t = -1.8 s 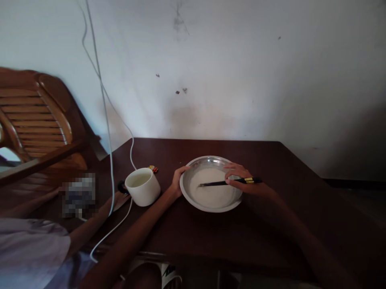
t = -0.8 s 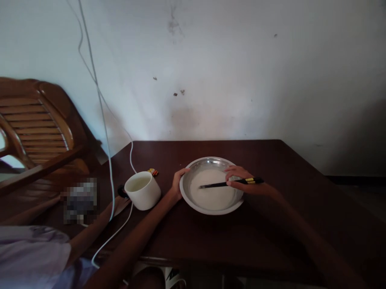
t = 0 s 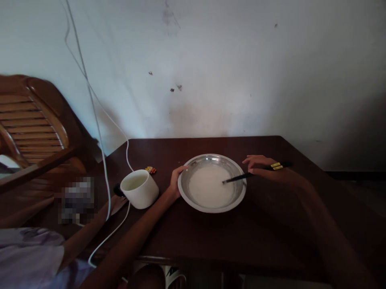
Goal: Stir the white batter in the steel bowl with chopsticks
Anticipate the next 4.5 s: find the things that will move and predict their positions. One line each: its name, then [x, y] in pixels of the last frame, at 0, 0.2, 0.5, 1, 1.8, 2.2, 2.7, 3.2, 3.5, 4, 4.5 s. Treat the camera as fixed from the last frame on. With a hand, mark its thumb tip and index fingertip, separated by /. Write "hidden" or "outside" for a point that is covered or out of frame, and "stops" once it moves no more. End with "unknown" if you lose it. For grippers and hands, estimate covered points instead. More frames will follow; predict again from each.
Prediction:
black chopsticks with gold bands: [256, 173] [236, 184] [251, 169] [251, 172] [254, 178] [253, 182] [235, 184] [235, 175] [230, 181] [239, 173] [254, 175]
right hand: [246, 171]/[248, 173] [232, 184]/[231, 184] [242, 168]/[242, 170] [237, 174]/[238, 176] [238, 177]/[238, 178] [238, 179]/[238, 181] [233, 181]/[232, 182] [233, 176]/[233, 177] [231, 179]/[230, 180] [234, 174]/[234, 174] [239, 175]/[240, 176]

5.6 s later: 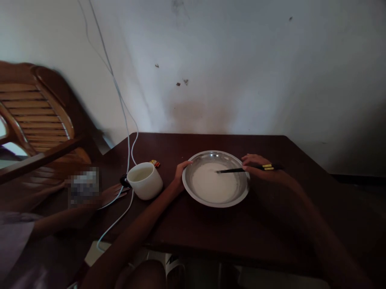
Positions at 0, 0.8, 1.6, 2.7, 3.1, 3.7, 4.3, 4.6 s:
black chopsticks with gold bands: [249, 169] [249, 170] [248, 170] [247, 169] [238, 170] [257, 171] [261, 174] [234, 174]
right hand: [241, 171]/[241, 172] [241, 170]/[241, 172] [240, 172]/[239, 173] [242, 172]/[240, 172] [235, 171]/[233, 172] [247, 172]/[246, 172] [251, 174]/[249, 175] [230, 174]/[228, 174]

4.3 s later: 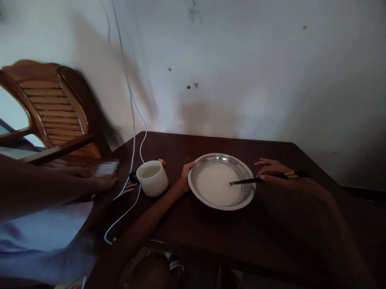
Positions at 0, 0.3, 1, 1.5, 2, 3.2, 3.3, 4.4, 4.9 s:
black chopsticks with gold bands: [268, 178] [240, 176] [258, 173] [262, 176] [262, 174] [257, 182] [244, 181] [258, 173] [258, 174]
right hand: [257, 177]/[254, 178] [236, 175]/[234, 175] [250, 173]/[248, 173] [251, 175]/[248, 177] [252, 173]/[251, 175] [250, 180]/[247, 182] [242, 179]/[239, 180] [251, 174]/[248, 174] [249, 173]/[246, 174]

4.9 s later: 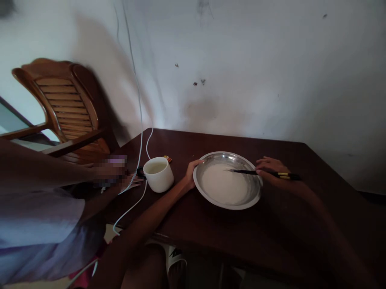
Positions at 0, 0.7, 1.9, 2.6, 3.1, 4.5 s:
black chopsticks with gold bands: [265, 173] [263, 184] [274, 181] [254, 176] [266, 174] [275, 176]
right hand: [255, 172]/[253, 173] [255, 182]/[251, 181] [260, 180]/[257, 180] [252, 176]/[249, 177] [257, 174]/[253, 174] [261, 174]/[258, 175]

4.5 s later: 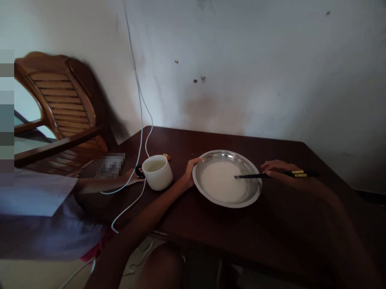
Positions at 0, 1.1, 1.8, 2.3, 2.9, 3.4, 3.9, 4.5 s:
black chopsticks with gold bands: [275, 175] [248, 179] [277, 177] [275, 178] [252, 181] [252, 176] [261, 172] [276, 173]
right hand: [261, 173]/[258, 174] [247, 178]/[244, 179] [263, 174]/[262, 176] [260, 174]/[267, 181] [249, 178]/[252, 182] [251, 175]/[253, 178] [254, 171]/[257, 175] [262, 168]/[267, 176]

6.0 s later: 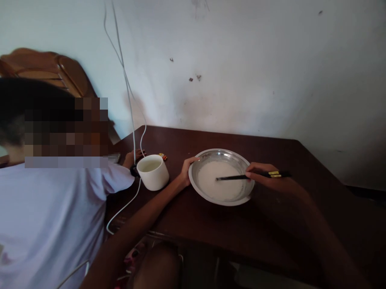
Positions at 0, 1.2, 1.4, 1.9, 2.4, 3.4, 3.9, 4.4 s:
black chopsticks with gold bands: [253, 177] [255, 177] [260, 169] [270, 174] [248, 177] [268, 171] [256, 181] [252, 172]
right hand: [248, 173]/[251, 178] [247, 172]/[252, 178] [250, 166]/[256, 173] [252, 170]/[259, 177] [245, 172]/[250, 178] [252, 168]/[258, 175] [249, 177]/[253, 183] [248, 173]/[251, 177]

